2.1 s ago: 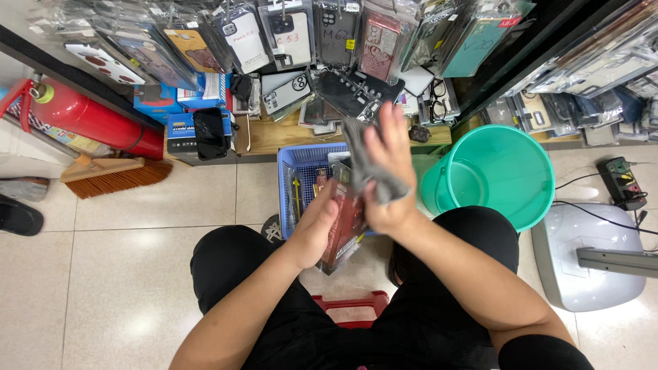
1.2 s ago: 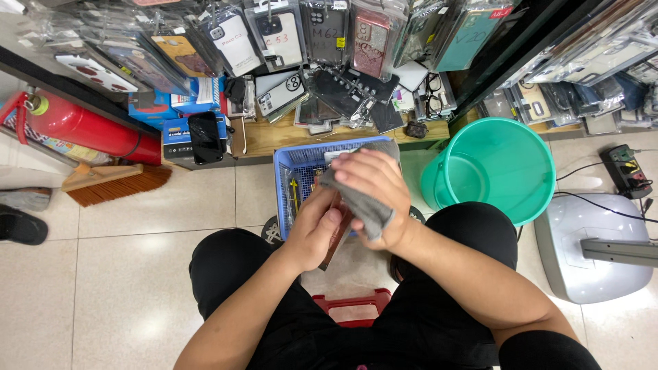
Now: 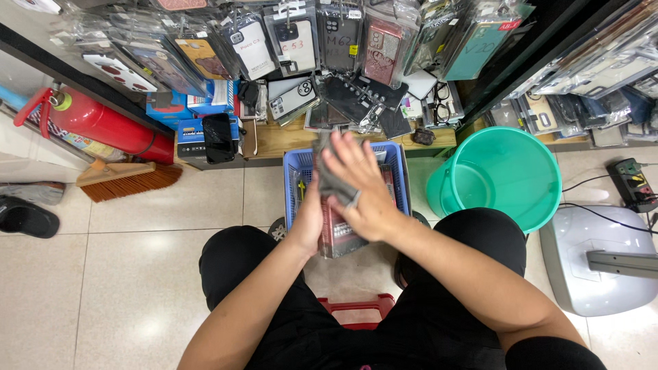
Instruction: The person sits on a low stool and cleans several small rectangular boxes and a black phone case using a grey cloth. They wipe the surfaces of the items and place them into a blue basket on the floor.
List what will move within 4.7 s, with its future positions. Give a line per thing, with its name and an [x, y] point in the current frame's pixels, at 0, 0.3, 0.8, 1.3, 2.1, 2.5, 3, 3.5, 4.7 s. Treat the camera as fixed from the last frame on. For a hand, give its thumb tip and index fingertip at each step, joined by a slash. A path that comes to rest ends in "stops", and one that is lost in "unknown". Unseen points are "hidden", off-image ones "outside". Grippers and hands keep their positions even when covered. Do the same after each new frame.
red and black product box: [340, 211] [346, 202] [275, 148] [272, 153] [295, 170] [316, 181] [332, 187] [314, 184] [305, 162]
grey cloth: [335, 177] [369, 142] [350, 180] [352, 186] [370, 169] [367, 193] [389, 147] [366, 192] [392, 140]
left hand: [319, 166]/[357, 170] [327, 174]/[362, 174] [280, 159]/[289, 143] [310, 165]/[297, 148] [335, 180]/[313, 180] [354, 187]/[334, 172] [354, 196]/[347, 178] [346, 187]/[335, 182] [310, 186]/[306, 157]
right hand: [329, 199]/[323, 150] [379, 121]/[364, 116] [371, 148]/[351, 149] [358, 178]/[350, 154] [392, 136]/[363, 138] [372, 149]/[349, 155] [430, 111]/[372, 110] [370, 146]/[345, 156] [420, 151]/[401, 128]

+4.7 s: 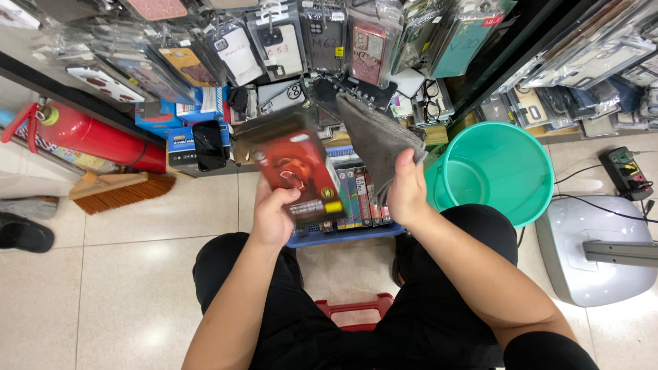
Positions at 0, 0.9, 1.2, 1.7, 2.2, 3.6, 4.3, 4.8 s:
red and black product box: [293, 168] [239, 143] [242, 140] [294, 167] [341, 195] [310, 174] [328, 189] [315, 170]
grey cloth: [378, 142] [333, 217] [338, 204] [308, 227] [397, 125] [445, 181] [438, 178] [438, 178]
left hand: [299, 191]/[293, 162] [212, 150]/[231, 139] [217, 164]/[246, 125] [267, 162]/[270, 140] [327, 188]/[320, 158] [285, 174]/[318, 145] [316, 196]/[321, 159] [344, 190]/[281, 138]
right hand: [406, 152]/[387, 129] [341, 210]/[308, 183] [345, 183]/[324, 183] [317, 290]/[283, 237] [425, 102]/[425, 111] [462, 183]/[474, 170] [338, 168]/[330, 136] [318, 203]/[329, 160]

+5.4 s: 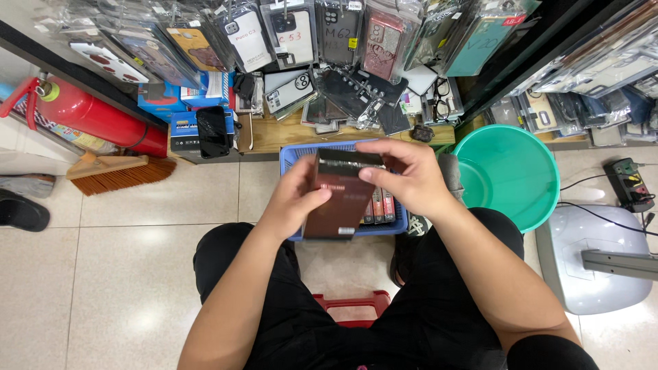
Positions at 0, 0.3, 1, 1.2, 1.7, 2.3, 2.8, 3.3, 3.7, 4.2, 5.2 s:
red and black product box: [340, 195] [332, 169] [310, 177] [313, 183] [347, 175] [336, 174] [348, 150] [347, 139] [348, 133] [356, 111] [309, 113]
stack of white sleeves: hidden hidden hidden hidden hidden hidden hidden [345, 143] [345, 138] [359, 134] [381, 127]
left hand: [333, 194]/[334, 163] [350, 189]/[304, 133] [334, 192]/[338, 150] [339, 197]/[339, 152] [354, 207]/[329, 137] [340, 197]/[328, 162] [362, 166]/[324, 113] [363, 155]/[312, 118] [357, 148]/[317, 119] [330, 149]/[303, 120] [285, 105]/[263, 96]
right hand: [363, 171]/[359, 148] [343, 177]/[343, 152] [359, 185]/[341, 149] [364, 183]/[340, 147] [371, 158]/[357, 144] [339, 193]/[337, 176] [364, 186]/[377, 177] [362, 166]/[373, 135] [363, 167]/[367, 131] [406, 133]/[417, 104] [393, 113]/[391, 105]

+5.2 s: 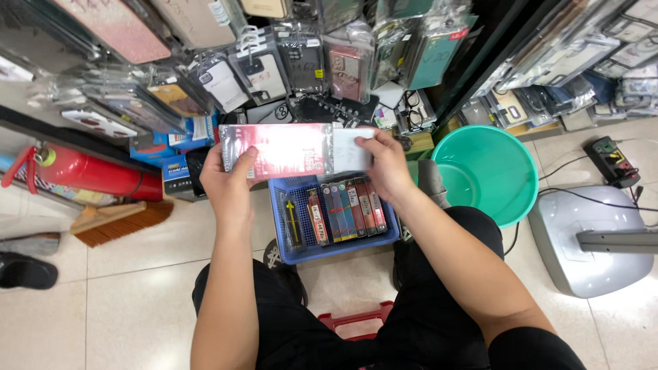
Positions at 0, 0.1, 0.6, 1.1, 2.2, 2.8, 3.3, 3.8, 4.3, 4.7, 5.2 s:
red and black product box: [278, 150] [273, 148] [288, 147] [323, 207] [328, 223] [328, 223] [328, 223] [323, 215] [322, 216] [318, 212] [318, 212]
stack of white sleeves: [350, 150] [352, 143] [401, 102] [378, 125] [321, 211] [323, 209] [342, 191] [364, 203] [360, 205] [362, 204] [344, 202]
white sleeve with handwriting: hidden hidden hidden hidden hidden hidden hidden hidden hidden [360, 202] [318, 211]
left hand: [255, 147]/[235, 141] [245, 148]/[231, 143] [266, 165]/[248, 165] [322, 226]/[303, 233] [326, 214]/[315, 195] [326, 215]/[317, 203] [317, 207]/[305, 197] [326, 220]/[311, 211] [328, 224]/[313, 219] [323, 215]/[305, 209] [299, 190]/[315, 169]
right hand: [357, 137]/[356, 129] [362, 133]/[364, 126] [433, 109]/[427, 99] [410, 116]/[409, 112] [326, 212]/[316, 207] [331, 217]/[335, 204] [350, 197]/[353, 190] [375, 208]/[378, 198] [355, 216]/[374, 196] [364, 203]/[371, 200] [326, 213]/[325, 211]

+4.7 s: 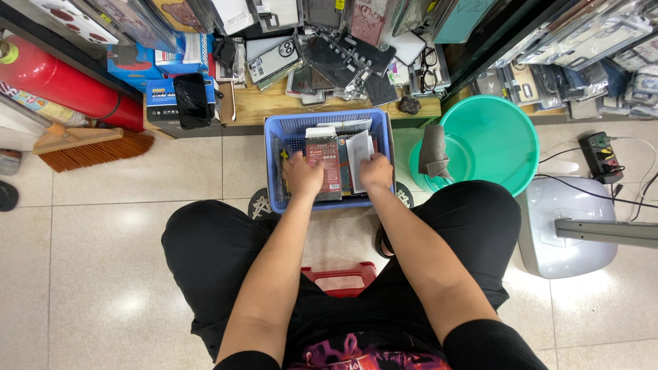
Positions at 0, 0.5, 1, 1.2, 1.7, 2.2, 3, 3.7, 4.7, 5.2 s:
stack of white sleeves: [361, 161] [357, 144] stops
white sleeve with handwriting: [359, 159] [328, 149] [318, 136] [320, 136] [305, 139] [360, 194] [356, 200] [325, 184] [300, 170] [318, 183]
black screen protector: hidden hidden hidden [316, 83] [299, 76] [374, 135] [362, 165] [324, 171] [294, 152] [317, 169]
left hand: [322, 164]/[303, 156] [312, 121]/[331, 103] [280, 96]/[333, 81] [288, 104]/[347, 102] [271, 101]/[334, 100] [354, 159]/[392, 162] [336, 154]/[381, 160] [298, 131]/[344, 136] [258, 106]/[298, 98] [288, 126]/[323, 109]
right hand: [362, 161]/[370, 159] [338, 152]/[335, 151] [318, 178]/[320, 187] [320, 171]/[319, 177] [322, 185]/[317, 180] [401, 110]/[348, 105] [389, 90]/[354, 107] [349, 143]/[331, 105] [319, 231]/[287, 189] [343, 166]/[324, 113]

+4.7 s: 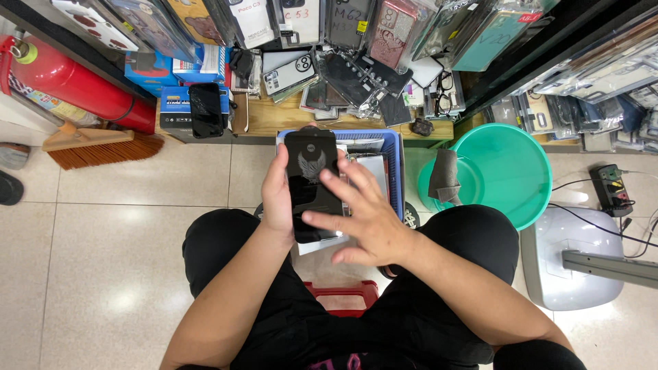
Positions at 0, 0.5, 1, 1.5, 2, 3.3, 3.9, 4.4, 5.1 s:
white sleeve with handwriting: [319, 203] [335, 216] [323, 206] [325, 209] [340, 223] [344, 226] [329, 212] [346, 227] [339, 216]
black screen protector: [314, 185] [335, 202] [321, 192] [324, 194] [343, 211] [347, 213] [330, 196] [351, 217] [339, 203]
left hand: [281, 138]/[322, 131] [309, 157]/[344, 141] [291, 149]/[325, 131] [295, 151]/[330, 132] [325, 168]/[358, 148] [329, 167]/[362, 152] [308, 143]/[356, 148] [340, 165]/[368, 156] [310, 161]/[350, 142]
right hand: [335, 268]/[304, 222] [364, 204]/[348, 148] [329, 275]/[299, 229] [338, 271]/[305, 231] [374, 200]/[355, 146] [375, 211]/[357, 151] [332, 266]/[302, 231] [362, 222]/[339, 172] [370, 201]/[363, 143]

